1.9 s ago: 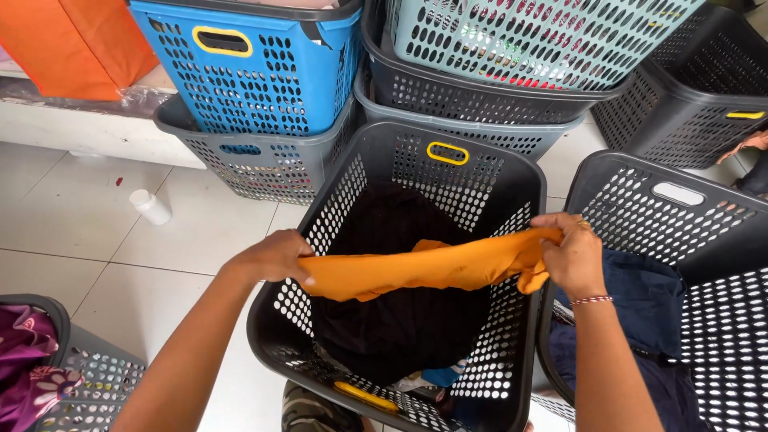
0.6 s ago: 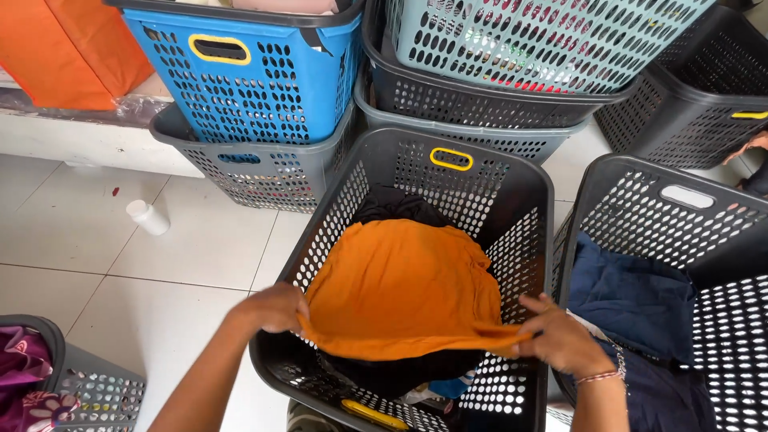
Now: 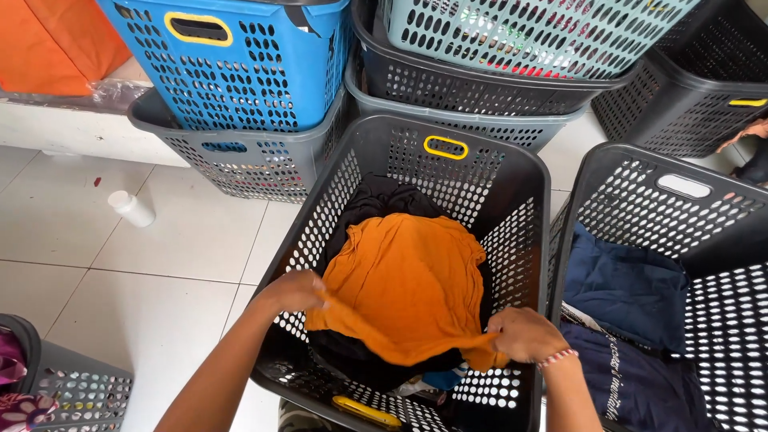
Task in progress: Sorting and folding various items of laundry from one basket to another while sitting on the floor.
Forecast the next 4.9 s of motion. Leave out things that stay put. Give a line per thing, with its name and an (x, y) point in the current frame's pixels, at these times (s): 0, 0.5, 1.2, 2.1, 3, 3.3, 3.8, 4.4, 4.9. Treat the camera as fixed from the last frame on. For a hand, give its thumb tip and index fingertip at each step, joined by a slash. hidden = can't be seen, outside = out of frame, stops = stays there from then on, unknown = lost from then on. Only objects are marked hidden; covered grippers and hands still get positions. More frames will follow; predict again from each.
orange shirt: (402, 292) (408, 264) (407, 264) (406, 251) (416, 256) (419, 276) (394, 206) (404, 285) (391, 289)
left hand: (321, 308)/(319, 304) (350, 261)/(329, 253) (351, 276)/(331, 266) (321, 210)/(324, 207) (342, 255)/(338, 258) (343, 335)/(325, 317) unknown
right hand: (501, 343)/(498, 345) (479, 272)/(491, 270) (470, 278)/(478, 290) (487, 270)/(486, 274) (528, 233)/(523, 225) (543, 241)/(534, 236) (516, 218)/(508, 210) (500, 244)/(487, 237) (426, 252)/(420, 230)

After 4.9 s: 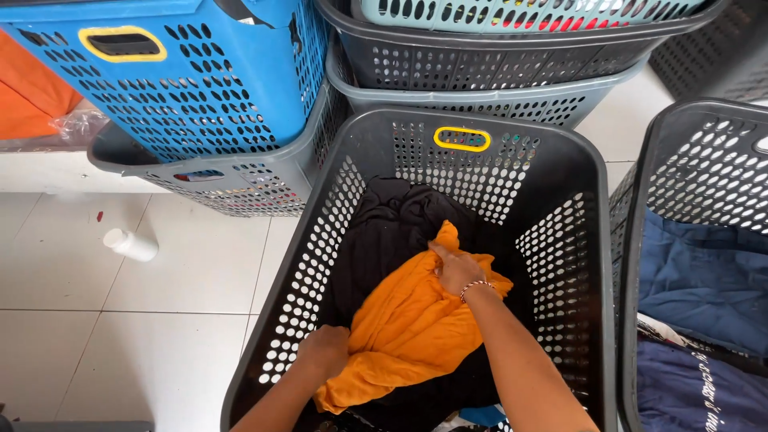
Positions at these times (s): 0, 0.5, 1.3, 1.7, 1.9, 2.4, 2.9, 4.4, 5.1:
orange shirt: (408, 322) (413, 276) (412, 302) (412, 307) (408, 304) (413, 296) (413, 299) (409, 302) (400, 295)
left hand: (337, 351)/(340, 344) (317, 306)/(316, 296) outside/(323, 406) (316, 415)/(330, 402) outside/(308, 431) (361, 347)/(362, 331) (352, 345)/(357, 346) (310, 327)/(306, 325) (314, 329)/(314, 320)
right hand: (444, 271)/(434, 243) (485, 220)/(481, 204) (547, 259)/(542, 254) (533, 259)/(535, 260) (518, 277)/(521, 271) (469, 269)/(467, 253) (469, 271)/(456, 258) (455, 246)/(452, 224) (409, 198)/(413, 195)

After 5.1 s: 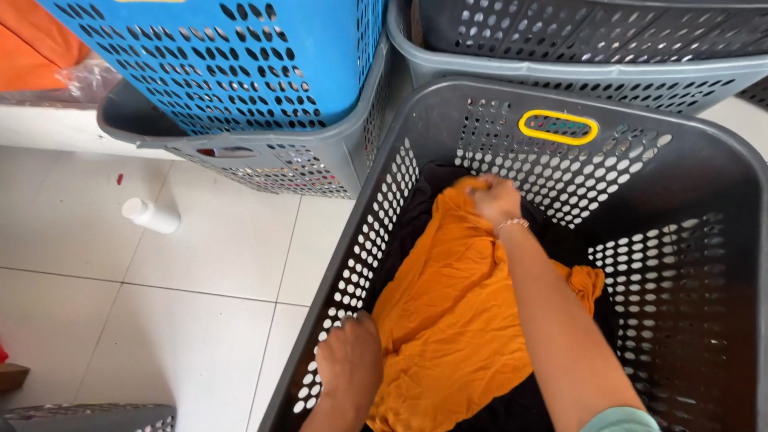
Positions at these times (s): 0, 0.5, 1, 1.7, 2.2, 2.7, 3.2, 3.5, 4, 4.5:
orange shirt: (456, 310) (481, 326) (481, 334) (476, 338) (491, 349) (479, 356) (481, 343) (488, 338) (492, 356) (461, 399)
left hand: (356, 342)/(356, 332) (347, 365)/(346, 344) (373, 413)/(366, 410) (373, 364)/(374, 361) (398, 395)/(386, 390) (343, 400)/(336, 384) (371, 371)/(370, 353) (380, 402)/(373, 388) (377, 393)/(376, 366) outside/(313, 414)
right hand: (471, 191)/(475, 188) (607, 169)/(611, 159) (608, 268)/(585, 256) (557, 301)/(557, 300) (419, 431)/(424, 400) outside/(397, 423) (461, 412)/(460, 402) (452, 420)/(450, 405) outside/(438, 360) outside

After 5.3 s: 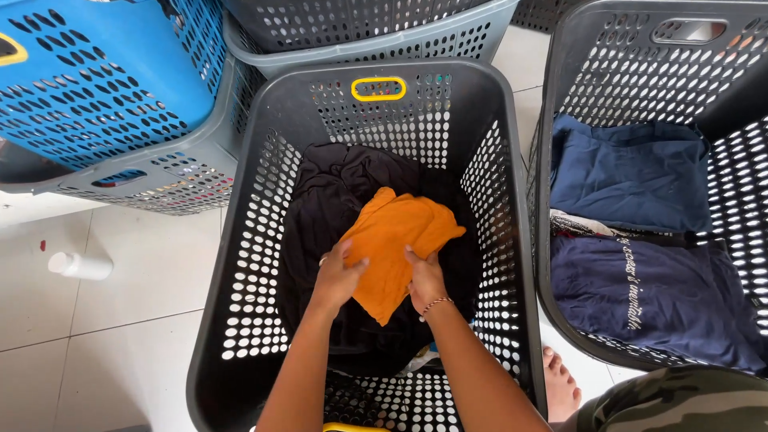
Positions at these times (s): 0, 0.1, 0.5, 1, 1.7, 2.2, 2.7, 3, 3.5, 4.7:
orange shirt: (396, 246) (394, 243) (389, 246) (386, 251) (380, 241) (348, 252) (724, 226) outside (632, 290) (664, 300)
left hand: (363, 258)/(348, 241) (353, 268)/(339, 248) (328, 256)/(326, 254) (357, 273)/(345, 290) (357, 253)/(336, 255) (345, 249)/(315, 218) (620, 222)/(572, 183) (655, 245)/(614, 199) (601, 253)/(600, 239) (368, 270)/(370, 263)
right hand: (403, 240)/(423, 239) (401, 241)/(422, 238) (420, 251)/(429, 249) (418, 262)/(445, 248) (424, 255)/(433, 260) (419, 234)/(412, 234) outside outside (727, 297)/(729, 274) (430, 336)/(434, 303)

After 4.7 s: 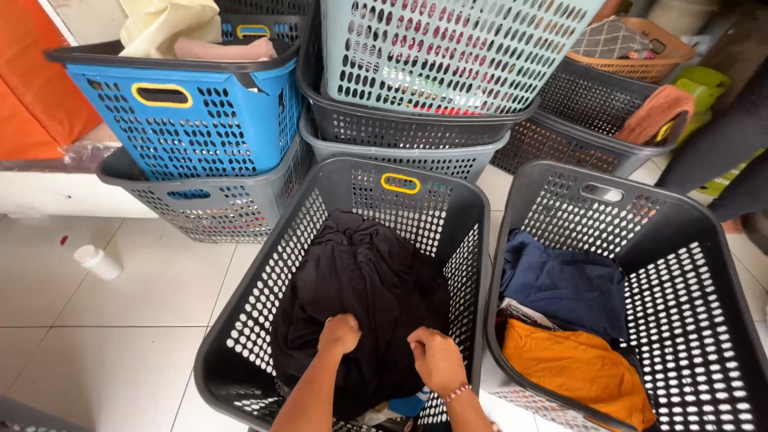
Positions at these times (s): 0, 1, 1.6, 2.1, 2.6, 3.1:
black garment: (366, 322) (383, 324) (372, 339) (344, 355) (360, 339) (353, 344)
left hand: (372, 290)/(375, 287) (342, 250)/(334, 243) (353, 324)/(343, 316) (322, 315)/(312, 290) (354, 349)/(353, 333) (336, 318)/(327, 313)
right hand: (406, 348)/(414, 326) (433, 320)/(428, 318) (443, 315)/(451, 299) (389, 343)/(383, 332) (414, 334)/(407, 323) (396, 327)/(419, 302)

